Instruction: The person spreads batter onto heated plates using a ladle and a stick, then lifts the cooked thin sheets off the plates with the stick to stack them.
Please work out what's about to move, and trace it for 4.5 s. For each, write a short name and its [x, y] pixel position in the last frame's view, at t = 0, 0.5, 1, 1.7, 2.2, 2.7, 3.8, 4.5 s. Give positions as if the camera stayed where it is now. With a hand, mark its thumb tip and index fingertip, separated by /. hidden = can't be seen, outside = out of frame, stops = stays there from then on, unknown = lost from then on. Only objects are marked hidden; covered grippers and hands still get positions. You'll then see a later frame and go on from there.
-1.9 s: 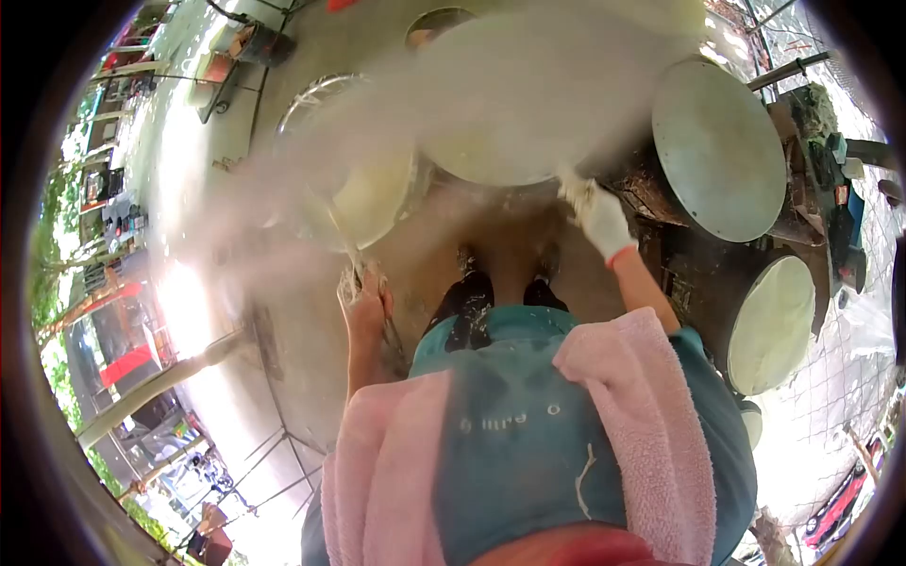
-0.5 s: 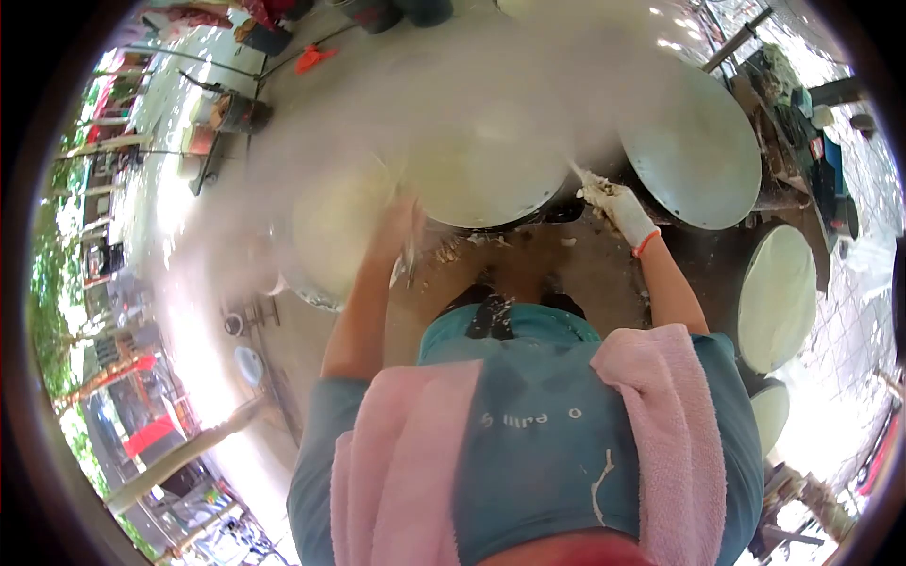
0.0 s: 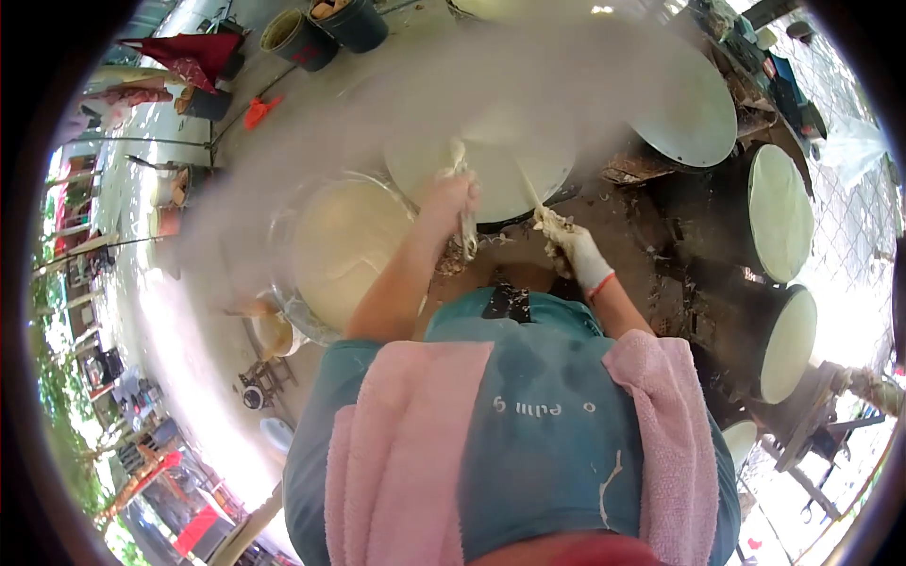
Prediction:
batter-coated metal ladle: [459, 158] [435, 161] [697, 74] [630, 15] [558, 69] [554, 113] [624, 92] [592, 99]
long flat wooden stick: [532, 191] [570, 183] [749, 145] [736, 126] [713, 98] [708, 89] [711, 98] [630, 143]
left hand: [474, 174]/[475, 181] [405, 173]/[421, 170] [708, 68]/[706, 81] [651, 43]/[645, 46] [577, 110]/[569, 107] [575, 149]/[560, 142] [625, 118]/[615, 121] [603, 125]/[597, 122]
right hand: [547, 232]/[544, 228] [552, 207]/[556, 205] [748, 181]/[749, 170] [732, 145]/[729, 146] [723, 123]/[717, 125] [738, 115]/[729, 111] [739, 116]/[729, 118] [627, 129]/[622, 136]

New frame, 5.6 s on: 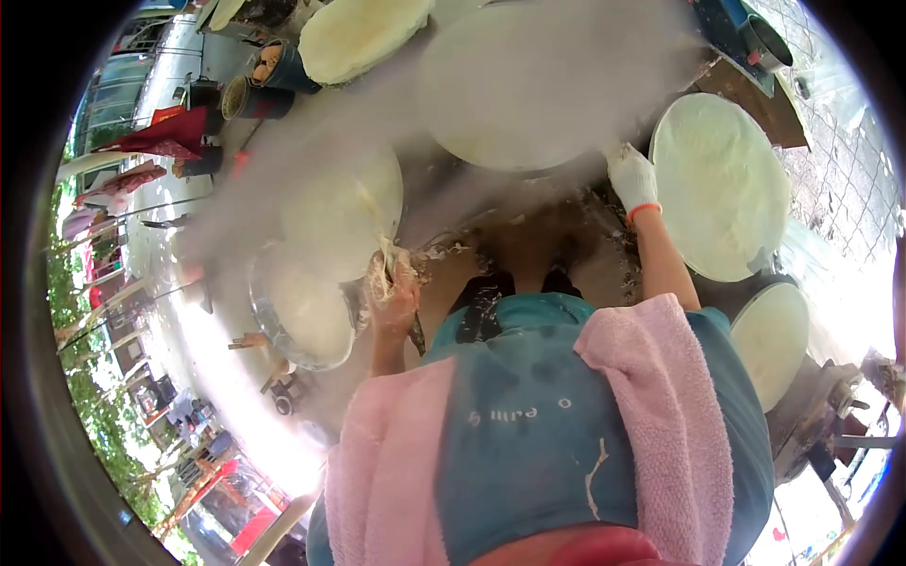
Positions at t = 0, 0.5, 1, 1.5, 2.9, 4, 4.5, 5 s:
batter-coated metal ladle: [382, 229] [385, 232] [406, 188] [435, 101] [394, 97] [608, 79] [587, 42] [612, 38]
long flat wooden stick: [612, 141] [607, 140] [603, 138] [624, 119] [570, 151] [774, 258] hidden hidden
thin round cooked sheet: [719, 187] [719, 187] [719, 187] [719, 187] [719, 187] [726, 198] [733, 157] [746, 143]
left hand: [398, 255]/[404, 258] [408, 258]/[409, 260] [426, 228]/[430, 233] [452, 120]/[452, 136] [373, 126]/[389, 114] [565, 87]/[598, 102] [560, 46]/[575, 57] [589, 44]/[600, 57]
right hand: [611, 147]/[615, 153] [611, 74]/[621, 65] [606, 160]/[599, 155] [625, 138]/[621, 129] [548, 199]/[559, 186] [783, 244]/[800, 255] [803, 165]/[824, 168] [819, 147]/[843, 147]

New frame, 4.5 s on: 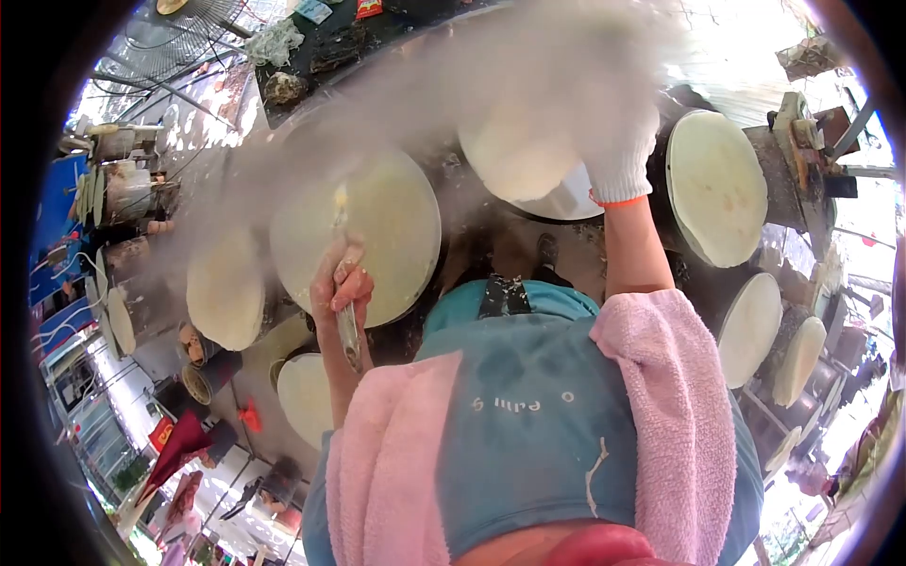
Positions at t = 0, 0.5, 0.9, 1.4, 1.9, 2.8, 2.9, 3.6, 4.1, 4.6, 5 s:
batter-coated metal ladle: [341, 212] [350, 185] [380, 167] [583, 133] [715, 149] [748, 184] [751, 207] [710, 334] [492, 536] [430, 488] [407, 468]
long flat wooden stick: hidden hidden hidden [771, 261] [774, 225] hidden hidden [808, 359] [701, 327] [453, 462] [454, 467]
thin round cooked sheet: [527, 134] [520, 121] [617, 79] [729, 196] [723, 192] [820, 344] [829, 384] [803, 362] stops
thin round cooked sheet: [718, 188] [718, 188] [718, 188] hidden hidden [806, 340] [820, 382] hidden hidden hidden hidden
left hand: [332, 242]/[349, 236] [344, 213]/[360, 213] [368, 186]/[388, 188] [569, 163]/[577, 157] [708, 170]/[709, 171] [740, 194]/[742, 201] [742, 219]/[745, 224] [699, 375]/[701, 350] [490, 539]/[502, 536] [410, 496]/[408, 494] [421, 473]/[425, 473]
right hand: [581, 77]/[599, 51] [574, 49]/[594, 12] [688, 62]/[709, 43] [773, 237]/[780, 231] [754, 242]/[767, 242] [858, 366]/[862, 363] [864, 381]/[867, 380] [802, 364]/[805, 361] [691, 378]/[705, 359] [496, 482]/[490, 465] [497, 486]/[488, 469]

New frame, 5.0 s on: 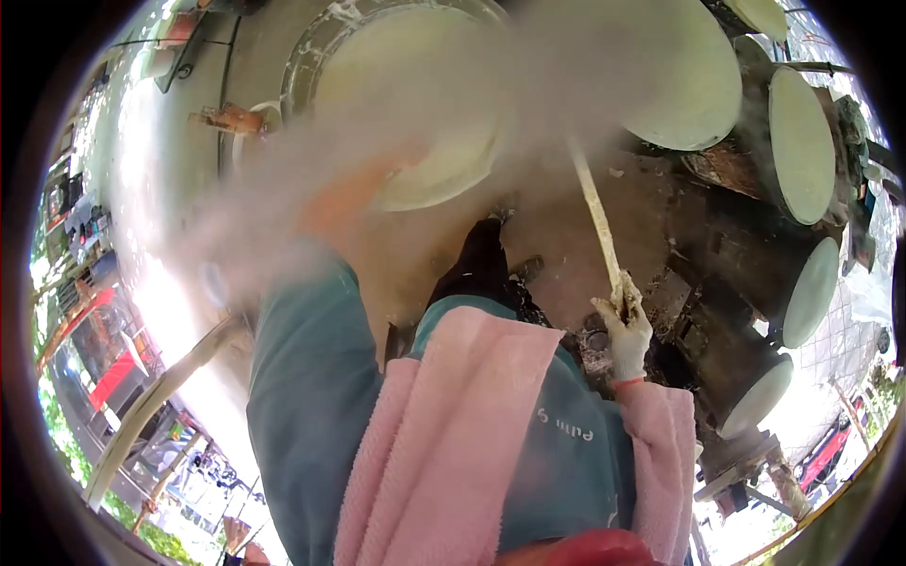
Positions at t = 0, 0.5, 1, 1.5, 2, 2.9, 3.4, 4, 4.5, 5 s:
batter-coated metal ladle: [432, 120] [458, 224] [179, 215] [687, 244] [847, 366] [868, 281] [852, 262] [849, 264] [833, 259] [827, 254]
long flat wooden stick: [599, 219] [521, 276] [657, 257] [742, 286] [783, 384] [810, 340] [819, 317] [812, 336] [814, 313] [817, 329]
left hand: [427, 145]/[422, 152] [441, 234]/[462, 235] [205, 270]/[230, 261] [660, 266]/[653, 292] [844, 370]/[832, 373] [861, 287]/[863, 285] [844, 274]/[840, 271] [840, 280]/[836, 278] [825, 277]/[821, 273] [820, 274]/[814, 266]
right hand: [601, 303]/[621, 280] [550, 342]/[544, 332] [617, 353]/[637, 326] [694, 348]/[710, 336] [760, 397]/[762, 394] [803, 340]/[799, 338] [808, 332]/[804, 326] [805, 347]/[801, 342] [806, 341]/[802, 335] [811, 350]/[811, 338]

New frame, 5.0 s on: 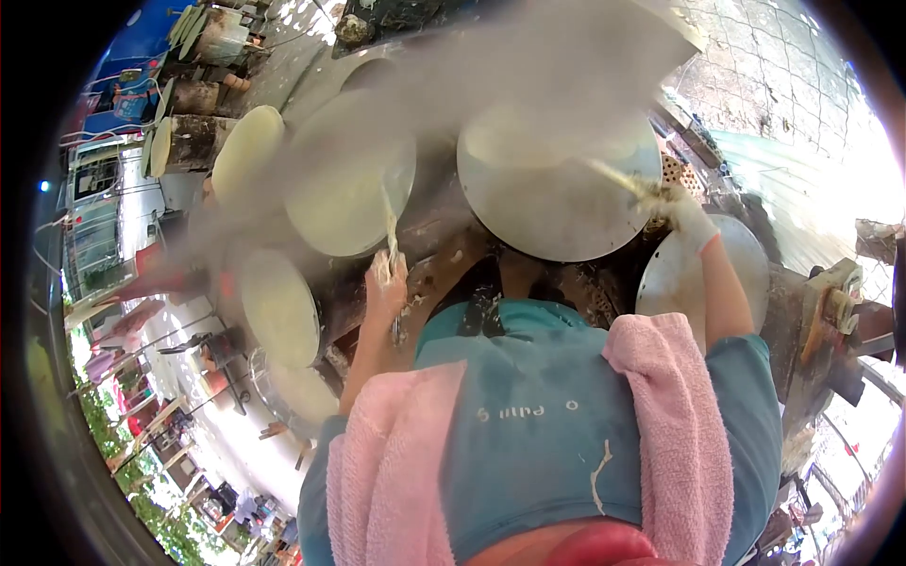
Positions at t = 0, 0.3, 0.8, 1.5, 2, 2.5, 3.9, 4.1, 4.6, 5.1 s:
batter-coated metal ladle: [391, 224] [419, 176] [450, 227] [359, 235] [381, 251] [417, 274] [567, 164] [553, 176] [521, 185] [718, 350]
long flat wooden stick: [612, 174] [574, 189] [577, 220] [504, 240] [572, 267] [628, 260] [628, 272] [577, 248] [586, 279] [696, 420]
left hand: [401, 256]/[398, 257] [418, 203]/[409, 205] [433, 266]/[423, 263] [359, 263]/[363, 258] [387, 283]/[391, 281] [429, 310]/[428, 310] [579, 163]/[571, 170] [556, 189]/[552, 195] [508, 188]/[518, 204] [739, 348]/[726, 352]
right hand: [637, 206]/[629, 188] [633, 229]/[623, 206] [626, 254]/[619, 247] [491, 239]/[498, 243] [562, 272]/[568, 272] [607, 270]/[613, 264] [610, 305]/[608, 295] [568, 292]/[562, 289] [560, 293]/[562, 283] [673, 430]/[685, 422]

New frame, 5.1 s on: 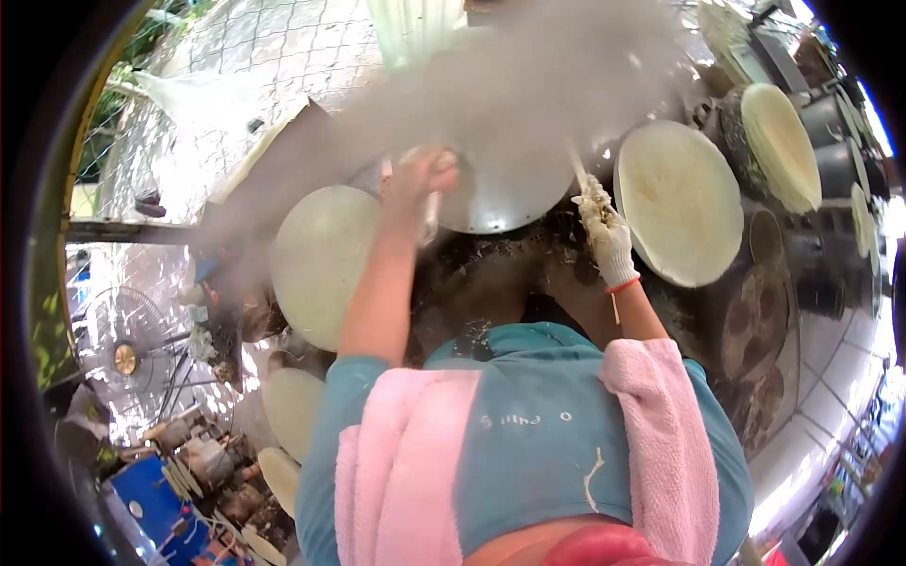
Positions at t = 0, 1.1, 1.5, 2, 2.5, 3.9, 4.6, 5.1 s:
batter-coated metal ladle: [442, 163] [341, 210] [374, 236] [393, 264] [381, 205] [350, 290] [417, 274] [435, 260]
long flat wooden stick: [579, 170] [548, 137] [539, 128] [506, 143] [507, 144] [486, 252] [585, 188] hidden
left hand: [435, 138]/[452, 149] [364, 234]/[367, 233] [392, 265]/[392, 260] [418, 293]/[414, 289] [393, 222]/[388, 233] [363, 325]/[360, 314] [442, 300]/[441, 305] [462, 294]/[460, 301]
right hand: [584, 203]/[585, 184] [547, 167]/[549, 159] [548, 148]/[545, 148] [540, 149]/[531, 149] [566, 138]/[550, 137] [474, 246]/[476, 254] [584, 201]/[584, 202] [562, 115]/[567, 100]

